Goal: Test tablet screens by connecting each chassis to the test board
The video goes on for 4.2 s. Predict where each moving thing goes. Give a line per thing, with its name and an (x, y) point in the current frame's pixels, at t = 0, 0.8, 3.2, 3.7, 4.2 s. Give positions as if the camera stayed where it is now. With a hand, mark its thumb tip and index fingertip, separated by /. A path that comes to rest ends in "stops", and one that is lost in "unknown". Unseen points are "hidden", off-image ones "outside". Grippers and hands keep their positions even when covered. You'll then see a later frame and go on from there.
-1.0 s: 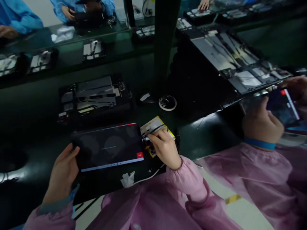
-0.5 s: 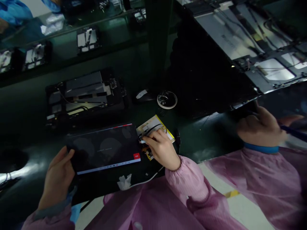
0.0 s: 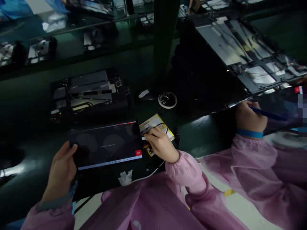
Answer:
white cable: (151, 174) (151, 174) (177, 147) (174, 143) (169, 149)
right hand: (148, 137)/(142, 138) (140, 137)/(138, 135) (143, 139)/(139, 135) (142, 136)/(140, 137) (141, 136)/(137, 136)

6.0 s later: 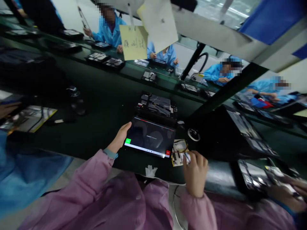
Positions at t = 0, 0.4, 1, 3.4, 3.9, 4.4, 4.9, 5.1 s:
tablet chassis with screen: (151, 137) (150, 136) (148, 135) (142, 138) (146, 138) (150, 137) (147, 139) (154, 140)
white cable: (177, 185) (181, 176) stops
right hand: (180, 156)/(180, 151) (129, 155)/(130, 142) (137, 156)/(136, 146) (149, 137)/(152, 131) (182, 150)/(177, 147) (179, 149)/(176, 145) (191, 149)/(187, 143) (187, 146)/(185, 143)

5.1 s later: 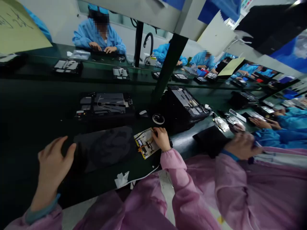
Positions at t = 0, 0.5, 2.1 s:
left hand: (75, 143)/(73, 137) (149, 135)/(149, 133) (80, 148)/(74, 142)
right hand: (154, 132)/(152, 129) (153, 135)/(151, 135) (151, 139)/(147, 139)

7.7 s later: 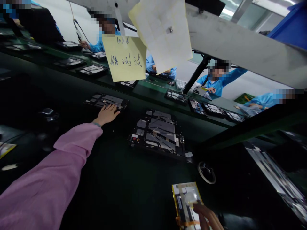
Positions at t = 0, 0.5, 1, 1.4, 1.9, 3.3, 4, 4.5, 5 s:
tablet chassis with screen: (106, 102) (76, 97) stops
tablet chassis with screen: (158, 135) (158, 135) (162, 136) (120, 211) (116, 212) outside outside (135, 225) outside

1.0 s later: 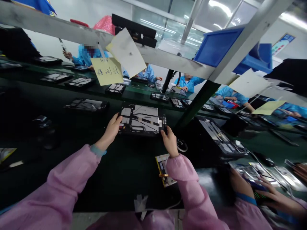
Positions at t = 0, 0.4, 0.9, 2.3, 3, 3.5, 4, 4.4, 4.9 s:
tablet chassis with screen: (141, 119) (118, 176) (115, 174) (138, 177) (125, 180) (126, 176) (126, 178) (126, 162) (126, 162)
left hand: (121, 117)/(122, 113) (91, 172)/(92, 165) (93, 192)/(92, 170) (109, 156)/(109, 148) (95, 200)/(100, 178) (94, 188)/(103, 178) (94, 198)/(101, 176) (165, 175)/(166, 173) (168, 173)/(169, 171)
right hand: (162, 132)/(164, 127) (144, 181)/(146, 171) (136, 174)/(132, 172) (173, 171)/(166, 167) (158, 175)/(152, 174) (157, 170)/(152, 166) (157, 178)/(152, 171) (173, 174)/(170, 172) (173, 171)/(169, 169)

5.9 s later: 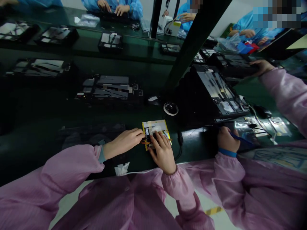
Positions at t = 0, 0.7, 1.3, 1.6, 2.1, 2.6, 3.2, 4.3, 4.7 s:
left hand: (140, 139)/(144, 138) (141, 140)/(144, 138) (141, 140)/(143, 139) (140, 140)/(142, 140) (142, 139)/(143, 138) (145, 145)/(145, 146) (141, 143)/(143, 140) (140, 144)/(140, 145) (139, 143)/(139, 146)
right hand: (150, 147)/(149, 136) (150, 148)/(149, 136) (150, 148)/(149, 137) (148, 149)/(147, 138) (149, 146)/(145, 137) (161, 145)/(156, 139) (166, 147)/(165, 147) (146, 142)/(143, 143) (144, 145)/(140, 145)

